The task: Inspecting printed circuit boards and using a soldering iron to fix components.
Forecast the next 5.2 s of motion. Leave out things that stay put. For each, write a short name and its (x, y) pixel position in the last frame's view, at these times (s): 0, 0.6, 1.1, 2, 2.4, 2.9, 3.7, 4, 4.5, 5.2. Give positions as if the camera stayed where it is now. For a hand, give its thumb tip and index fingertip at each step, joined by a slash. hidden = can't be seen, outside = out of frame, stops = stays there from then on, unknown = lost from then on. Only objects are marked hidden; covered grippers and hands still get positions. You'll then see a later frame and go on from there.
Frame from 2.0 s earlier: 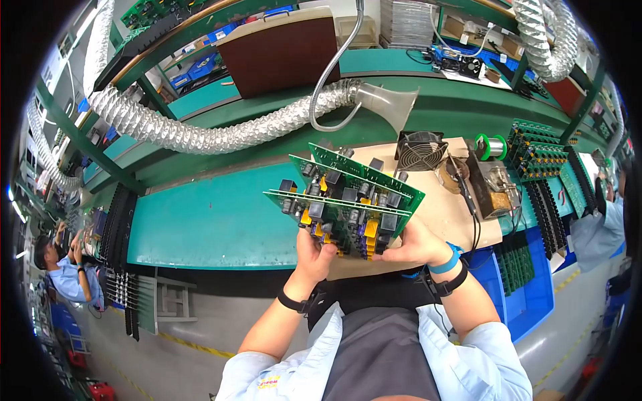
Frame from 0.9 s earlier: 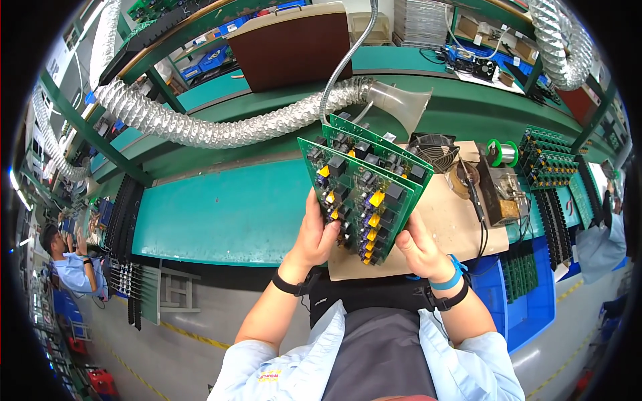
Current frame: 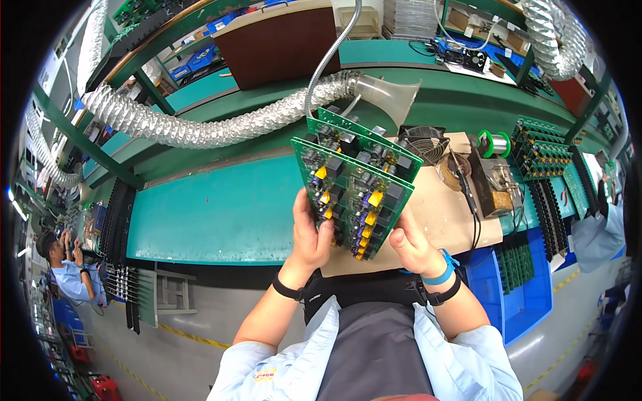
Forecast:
green circuit board panel: (352, 196) (348, 196) (348, 201) (348, 191) (271, 234) (203, 243) (212, 212) (210, 214) (206, 211) (191, 200)
stack of green circuit board panels: (365, 148) (366, 145) (361, 157) (361, 129) (297, 178) (186, 278) (194, 236) (189, 240) (204, 220) (284, 204)
left hand: (328, 221)/(304, 187) (327, 222)/(301, 188) (340, 244)/(328, 179) (342, 238)/(334, 182) (275, 265)/(261, 221) (199, 241)/(207, 233) (209, 202)/(212, 208) (206, 205)/(200, 212) (205, 201)/(185, 202) (193, 203)/(174, 184)
right hand: (395, 235)/(385, 185) (363, 247)/(384, 182) (364, 249)/(378, 189) (360, 251)/(378, 180) (392, 239)/(401, 197) (399, 232)/(399, 204) (400, 237)/(392, 220) (400, 238)/(391, 226) (396, 240)/(390, 235) (385, 250)/(379, 245)

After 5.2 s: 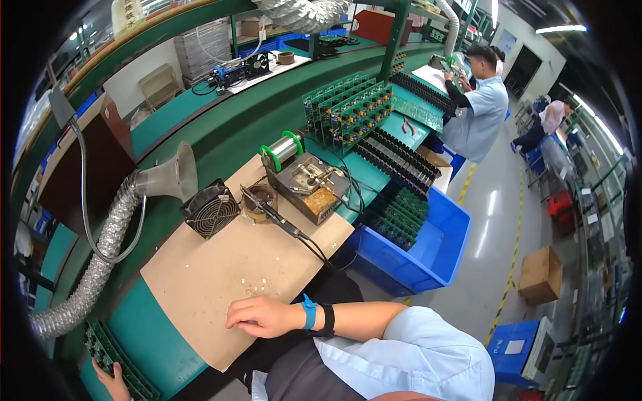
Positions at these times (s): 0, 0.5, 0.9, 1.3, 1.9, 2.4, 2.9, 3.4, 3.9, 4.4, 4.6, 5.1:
green circuit board panel: (110, 363) hidden outside (177, 371) (190, 364) (197, 359) (200, 360) (196, 362) (194, 366) (193, 367) (193, 370) (188, 371)
left hand: (112, 364)/(91, 358) outside outside outside/(173, 369) (219, 394)/(185, 367) outside/(182, 368) outside/(180, 371) (208, 398)/(179, 371) unknown
right hand: (243, 325)/(234, 326) (243, 326)/(233, 326) (242, 369)/(216, 359) (268, 347)/(240, 339) (265, 344)/(248, 337) (269, 358)/(255, 343) (272, 360)/(258, 340) (275, 370)/(264, 349) (275, 367)/(262, 348) (271, 357)/(259, 345) (273, 356)/(261, 345) (277, 353)/(265, 344)

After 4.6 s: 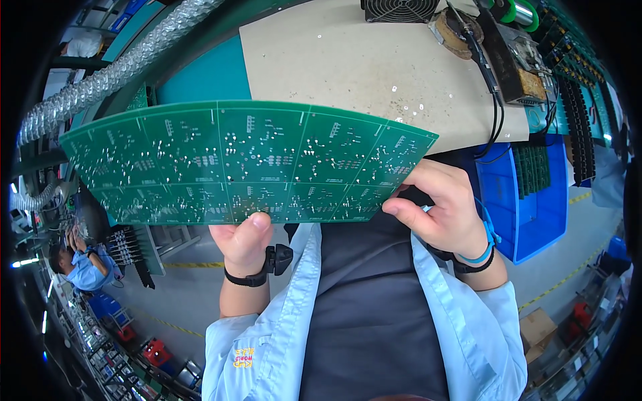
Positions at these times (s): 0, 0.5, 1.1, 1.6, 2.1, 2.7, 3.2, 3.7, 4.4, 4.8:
green circuit board panel: (251, 170) (239, 169) (254, 155) (257, 162) (281, 158) (288, 152) (257, 147) (328, 169) (331, 160) (326, 175)
left hand: (254, 221)/(228, 167) (254, 226)/(227, 177) (228, 216)/(224, 158) (220, 229)/(226, 160) (222, 223)/(244, 153) (232, 219)/(251, 150) (286, 192)/(285, 136) (292, 300)/(298, 125) (265, 221)/(301, 114) (229, 212)/(287, 128)
right hand: (388, 208)/(387, 183) (389, 205)/(384, 183) (406, 178)/(401, 155) (419, 169)/(404, 160) (414, 162)/(405, 149) (419, 136)/(412, 124) (420, 140)/(411, 125) (428, 165)/(413, 119) (422, 166)/(404, 125) (419, 167)/(397, 127)

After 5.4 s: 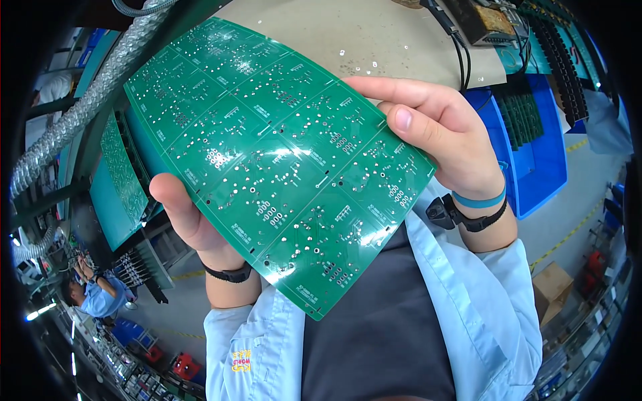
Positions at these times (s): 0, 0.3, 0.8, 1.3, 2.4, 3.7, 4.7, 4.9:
green circuit board panel: (276, 155) (273, 154) (265, 149) (256, 139) (236, 115) (195, 259) (217, 258) (176, 124)
left hand: (147, 191)/(200, 114) (143, 195)/(201, 113) (146, 205)/(207, 121) (169, 204)/(220, 113) (166, 200)/(252, 99) (242, 193)/(248, 177) (255, 192)/(259, 163) (261, 192)/(258, 137)
right hand: (394, 112)/(347, 86) (390, 107)/(345, 83) (382, 96)/(340, 81) (381, 94)/(338, 80) (372, 117)/(347, 74) (356, 214)/(333, 214) (361, 189)/(331, 189) (359, 148)/(335, 131)

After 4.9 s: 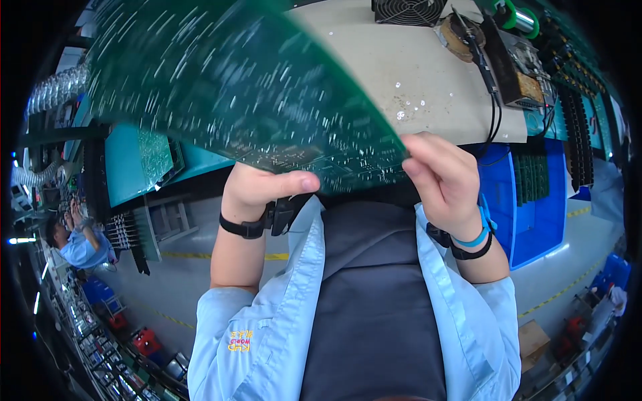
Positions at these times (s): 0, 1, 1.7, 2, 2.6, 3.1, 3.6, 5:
green circuit board panel: (251, 95) (305, 112) (293, 105) (309, 125) (319, 128) (320, 132) (314, 126) (242, 252)
left hand: (313, 181)/(320, 133) (286, 208)/(309, 115) (259, 158)/(282, 93) (252, 176)/(287, 93) (271, 186)/(291, 94) (299, 210)/(292, 94) (301, 209)/(294, 98) (250, 212)/(262, 201)
right hand: (404, 167)/(392, 149) (425, 159)/(404, 133) (413, 172)/(398, 147) (434, 146)/(405, 129) (429, 142)/(399, 130) (420, 147)/(393, 134) (421, 147)/(397, 128) (403, 221)/(377, 215)

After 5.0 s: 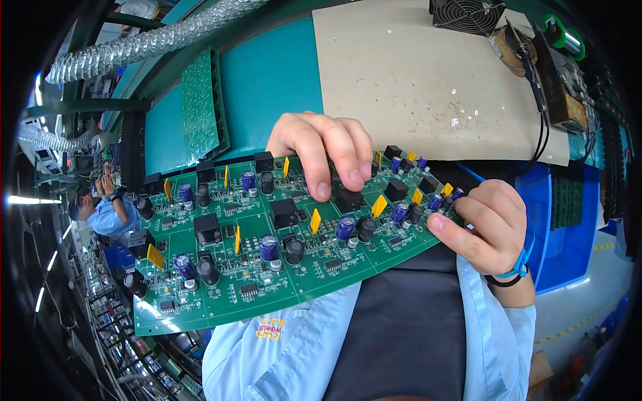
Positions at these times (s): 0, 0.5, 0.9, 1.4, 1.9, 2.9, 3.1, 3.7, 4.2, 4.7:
green circuit board panel: (286, 241) (277, 242) (301, 99) (351, 95) (353, 92) (356, 103) (352, 116) (346, 115) (357, 107) (364, 84)
left hand: (301, 201)/(315, 191) (306, 218)/(338, 191) (335, 201)/(338, 121) (363, 140)/(359, 89) (366, 126)/(360, 85) (273, 143)/(353, 111) (284, 146)/(369, 118) (312, 109)/(327, 95) (283, 162)/(355, 132) (346, 147)/(376, 92)
right hand: (448, 229)/(428, 219) (449, 220)/(434, 206) (458, 193)/(453, 169) (457, 165)/(450, 144) (455, 158)/(445, 140) (442, 161)/(425, 137) (440, 167)/(422, 146) (441, 166)/(422, 150) (444, 174)/(433, 158) (462, 162)/(448, 145)

